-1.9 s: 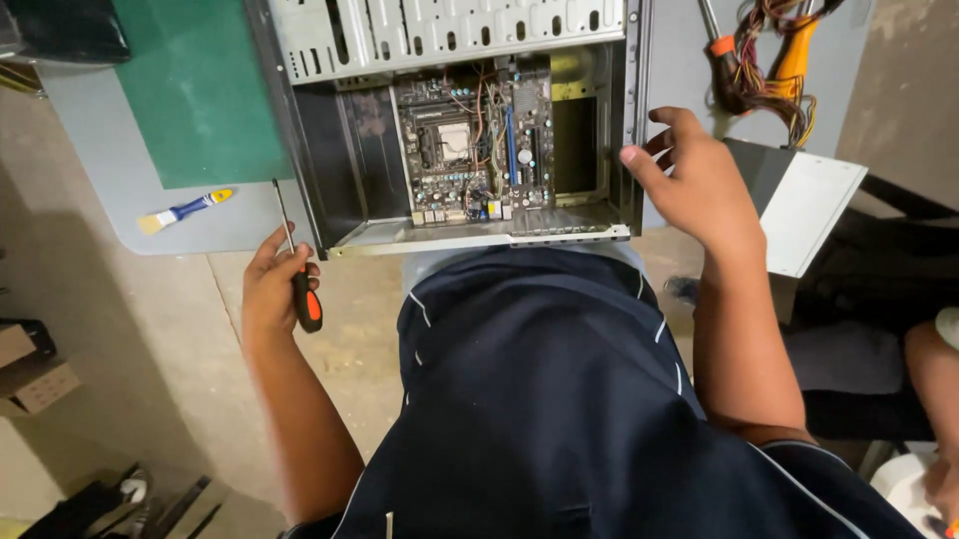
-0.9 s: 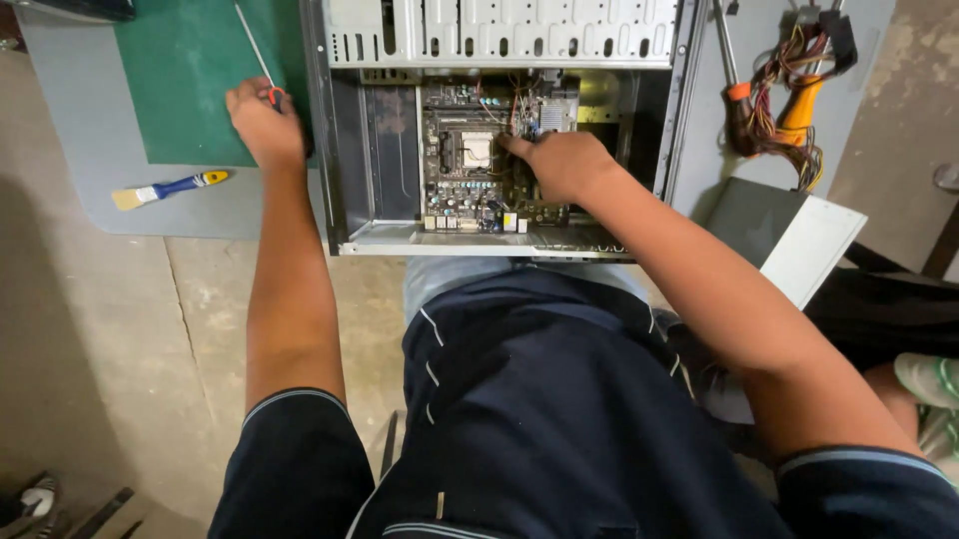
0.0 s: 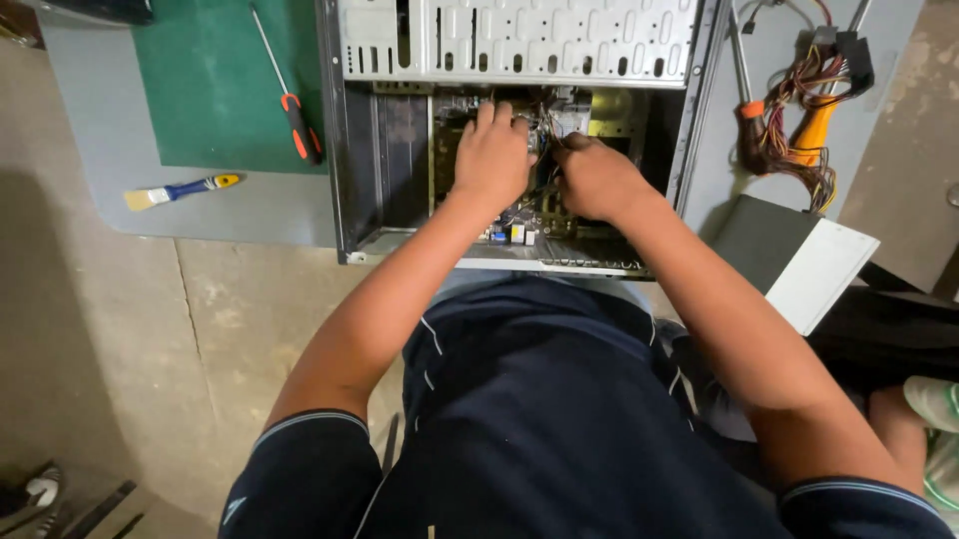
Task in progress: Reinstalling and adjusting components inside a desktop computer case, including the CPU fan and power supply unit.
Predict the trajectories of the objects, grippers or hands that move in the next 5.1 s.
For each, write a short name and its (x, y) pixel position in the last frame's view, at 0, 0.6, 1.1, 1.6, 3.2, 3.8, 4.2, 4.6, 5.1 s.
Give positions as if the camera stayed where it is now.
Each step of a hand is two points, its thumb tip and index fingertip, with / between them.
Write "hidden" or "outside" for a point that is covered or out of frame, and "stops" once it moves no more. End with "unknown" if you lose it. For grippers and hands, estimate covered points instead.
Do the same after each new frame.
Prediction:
CPU fan with heatsink: hidden hidden hidden hidden hidden (814, 239) (534, 265) (480, 258) (506, 153)
left hand: (530, 160)/(521, 130) (526, 153)/(514, 139) (557, 185)/(543, 169) (614, 208)/(598, 200) (573, 229)/(568, 211) (367, 198)/(374, 192) (484, 270)/(502, 219) (385, 204)/(403, 201) (450, 186)/(445, 191)
right hand: (558, 185)/(557, 161) (530, 130)/(550, 123) (535, 146)/(537, 146) (562, 147)/(565, 172) outside (852, 277)/(824, 149) (520, 322)/(537, 227) (468, 296)/(463, 223) (505, 188)/(493, 121)

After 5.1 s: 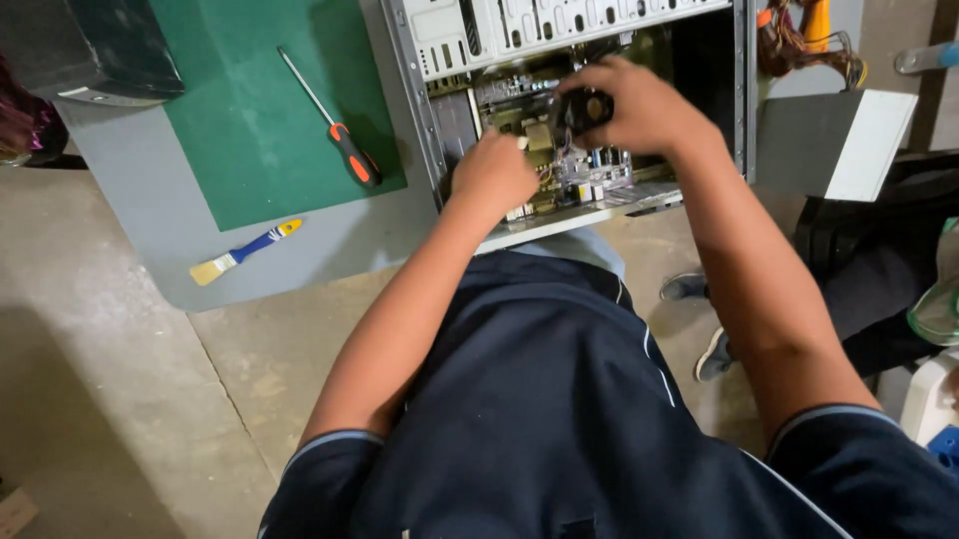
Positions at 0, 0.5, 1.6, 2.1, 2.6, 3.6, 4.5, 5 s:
CPU fan with heatsink: (581, 114) (610, 115) (605, 127) (582, 128) (633, 132) (499, 115) (531, 115) (557, 105)
left hand: (530, 162)/(524, 169) (578, 158)/(568, 153) (594, 171)/(589, 162) (566, 166)/(586, 172) (574, 112)/(578, 153) (489, 82)/(493, 92) (507, 100)/(506, 105) (550, 113)/(537, 112)
right hand: (589, 147)/(560, 89) (618, 140)/(601, 87) (605, 100)/(606, 96) (576, 97)/(581, 101) (614, 97)/(627, 106) (587, 142)/(570, 120) (646, 116)/(627, 115) (564, 176)/(587, 75)

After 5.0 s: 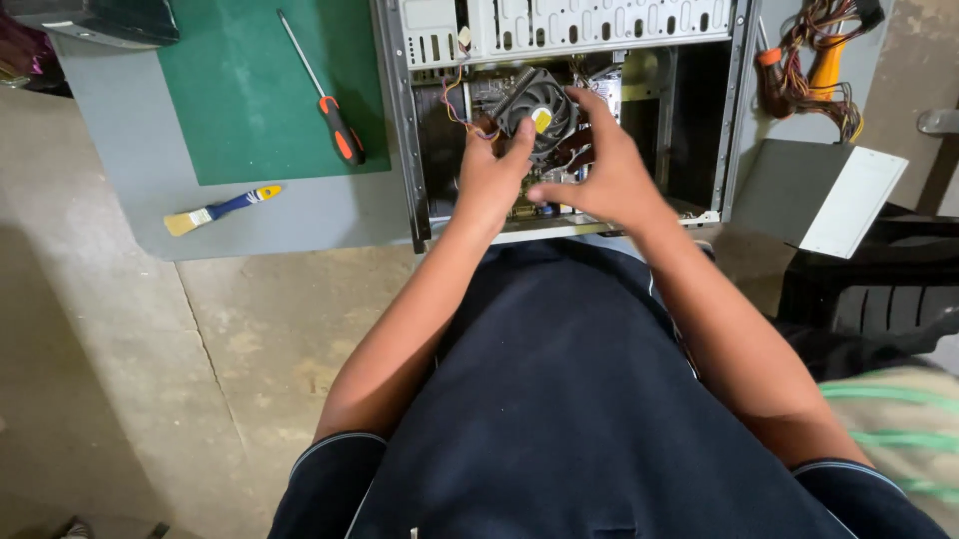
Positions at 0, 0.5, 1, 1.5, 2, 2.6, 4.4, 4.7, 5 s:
CPU fan with heatsink: (536, 117) (544, 132) (523, 148) (488, 148) (528, 156) (536, 147) (564, 117) (562, 113) (538, 137)
left hand: (529, 124)/(520, 121) (526, 151)/(438, 96) (512, 183)/(515, 117) (498, 185)/(475, 124) (521, 187)/(521, 129) (525, 175)/(533, 115) unknown
right hand: (531, 188)/(570, 92) (541, 177)/(559, 110) (544, 193)/(550, 108) (563, 168)/(563, 165) (581, 154)/(595, 153) (565, 159)/(570, 157) (612, 111)/(627, 123) (603, 128)/(596, 122) (573, 163)/(571, 151)

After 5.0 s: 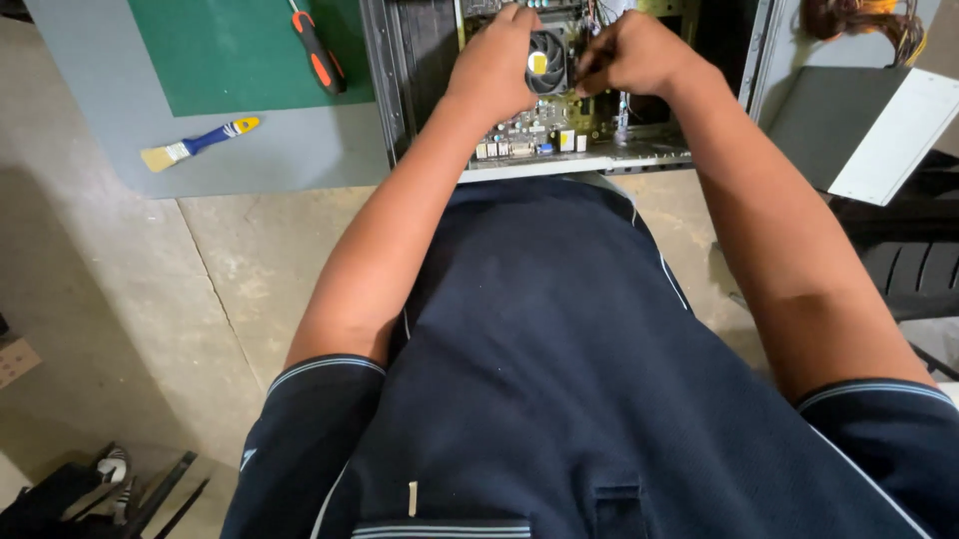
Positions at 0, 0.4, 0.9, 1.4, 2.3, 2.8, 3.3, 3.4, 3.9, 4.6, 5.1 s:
CPU fan with heatsink: (541, 63) (532, 70) (529, 67) (530, 69) (531, 74) (526, 71) (527, 73) (529, 71) (524, 75) stops
left hand: (529, 99)/(536, 32) (516, 104)/(532, 37) (528, 102)/(523, 36) (526, 102)/(529, 35) (524, 108)/(534, 38) (522, 106)/(528, 32) (525, 110)/(521, 28) (527, 110)/(521, 23) (454, 90)/(467, 84) (483, 88)/(481, 79) (486, 78)/(487, 79)
right hand: (580, 95)/(578, 80) (572, 94)/(574, 82) (586, 107)/(578, 99) (587, 79)/(580, 56) (567, 76)/(580, 103) (562, 76)/(569, 89) (559, 74)/(574, 92) (557, 73)/(574, 90) (555, 86)/(562, 94) (546, 84)/(553, 96) (545, 86)/(558, 104)

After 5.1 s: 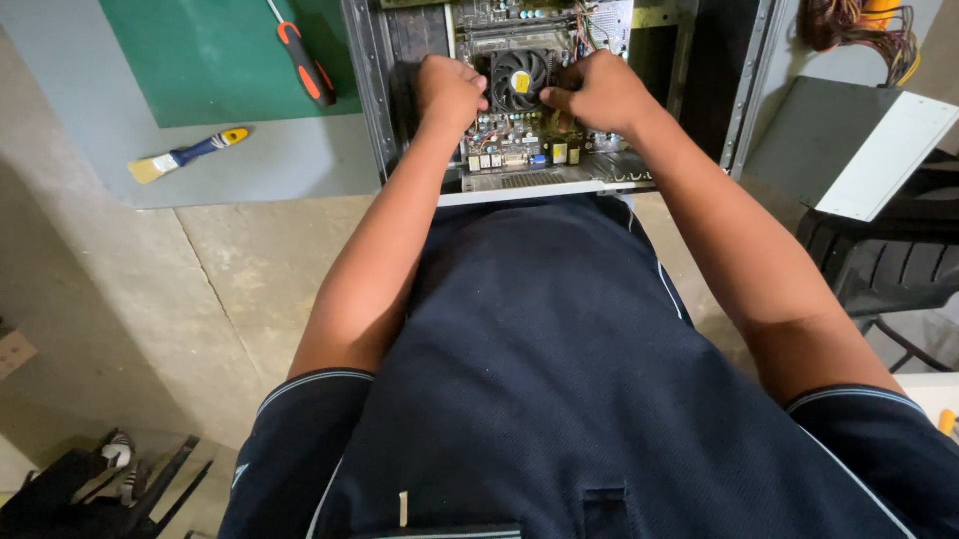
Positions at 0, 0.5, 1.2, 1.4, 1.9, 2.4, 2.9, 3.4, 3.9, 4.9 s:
left hand: (482, 83)/(483, 84) (471, 88)/(472, 86) (489, 92)/(484, 84) (486, 90)/(482, 83) (475, 94)/(477, 80) (488, 84)/(484, 79) (488, 112)/(483, 61) (523, 120)/(512, 49) (514, 118)/(508, 55) (507, 106)/(487, 59)
right hand: (542, 96)/(555, 114) (544, 91)/(562, 104) (562, 106)/(576, 119) (557, 109)/(563, 92) (550, 103)/(571, 99) (560, 95)/(564, 76) (554, 92)/(560, 85) (560, 101)/(553, 78) (551, 94)/(549, 75) (562, 89)/(555, 75)

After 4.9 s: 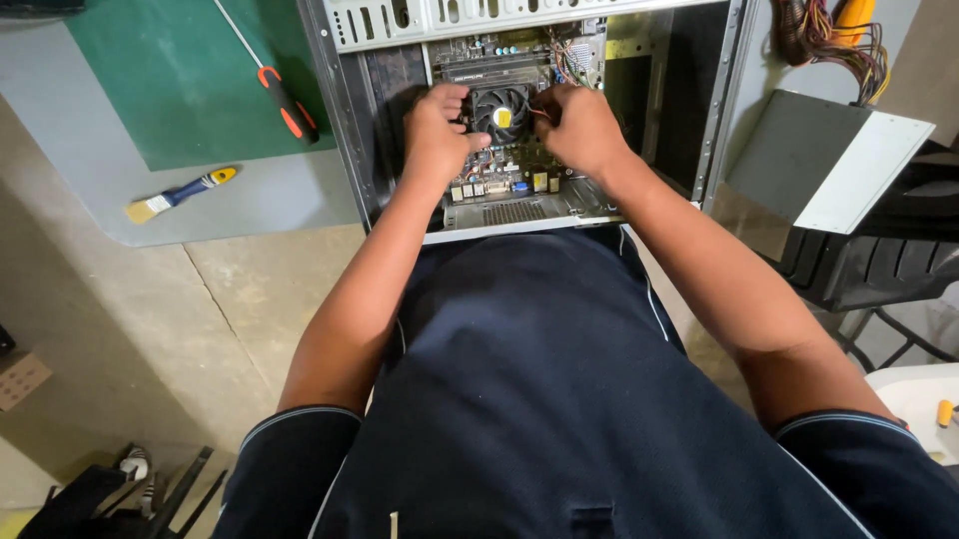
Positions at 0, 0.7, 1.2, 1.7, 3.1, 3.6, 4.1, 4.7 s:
left hand: (489, 139)/(467, 94) (486, 129)/(466, 110) (456, 120)/(460, 110) (465, 119)/(459, 107) stops
right hand: (541, 121)/(534, 107) (532, 123)/(537, 103) (536, 116)/(536, 103) (543, 101)/(538, 119) (541, 100)/(537, 104) (545, 103)/(534, 105) (550, 117)/(536, 103) (550, 120)/(535, 104)

